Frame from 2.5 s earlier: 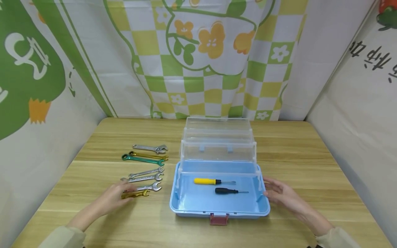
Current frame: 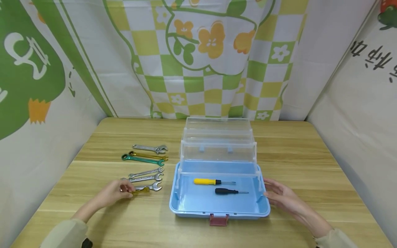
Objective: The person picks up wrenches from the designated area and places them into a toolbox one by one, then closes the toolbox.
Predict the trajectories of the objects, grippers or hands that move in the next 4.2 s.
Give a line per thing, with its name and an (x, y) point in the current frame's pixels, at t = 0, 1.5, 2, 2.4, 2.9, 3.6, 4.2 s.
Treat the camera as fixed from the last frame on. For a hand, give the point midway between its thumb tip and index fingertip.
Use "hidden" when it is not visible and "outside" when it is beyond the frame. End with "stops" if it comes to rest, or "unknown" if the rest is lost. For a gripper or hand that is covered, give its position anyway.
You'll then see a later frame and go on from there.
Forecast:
gold ratcheting wrench: (130, 194) (176, 161) (189, 157) (201, 156) (210, 157) (216, 160) (214, 159)
left hand: (131, 192) (176, 161) (190, 156) (201, 156) (210, 158) (217, 162) (215, 160)

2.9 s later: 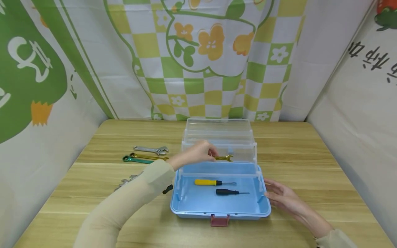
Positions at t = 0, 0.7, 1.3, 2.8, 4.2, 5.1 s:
left hand: (211, 159) (217, 162) (216, 160) (217, 160) (178, 167) (157, 180)

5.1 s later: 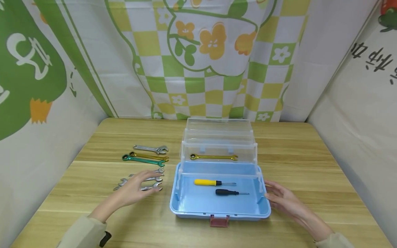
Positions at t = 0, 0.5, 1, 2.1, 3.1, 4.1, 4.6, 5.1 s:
large silver open-end wrench: (139, 188) (139, 188) (138, 188) (139, 188) (139, 189) (141, 189) (143, 181) (148, 176)
left hand: (156, 180) (149, 185) (143, 187) (142, 186) (141, 188) (142, 188) (143, 181) (147, 177)

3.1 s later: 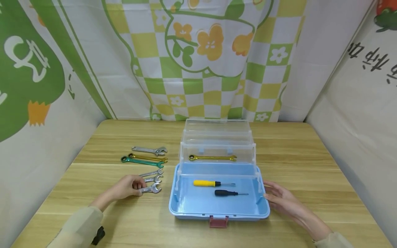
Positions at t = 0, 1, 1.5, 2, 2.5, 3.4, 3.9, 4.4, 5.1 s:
large silver open-end wrench: (138, 191) (140, 191) (142, 183) (146, 177) (159, 170) (193, 159) (211, 158) (221, 159) (227, 160)
left hand: (140, 190) (141, 189) (142, 183) (146, 178) (159, 171) (192, 160) (208, 158) (221, 159) (227, 161)

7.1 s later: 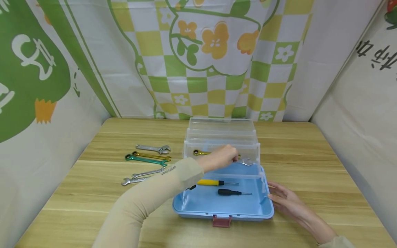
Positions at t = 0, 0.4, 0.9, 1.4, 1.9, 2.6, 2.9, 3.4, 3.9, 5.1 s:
left hand: (225, 160) (229, 160) (228, 164) (217, 164) (190, 163) (161, 172) (155, 174) (149, 175) (147, 175) (146, 178)

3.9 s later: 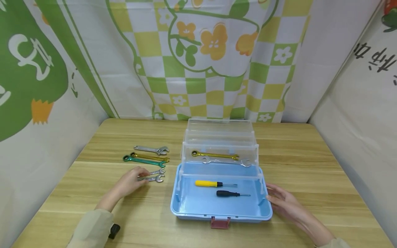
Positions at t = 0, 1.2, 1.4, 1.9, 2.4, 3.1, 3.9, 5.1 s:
medium silver open-end wrench: (142, 180) (143, 181) (143, 181) (143, 181) (142, 181) (143, 176) (156, 171) (190, 160)
left hand: (145, 177) (144, 179) (144, 179) (143, 181) (143, 181) (142, 176) (154, 170) (188, 160)

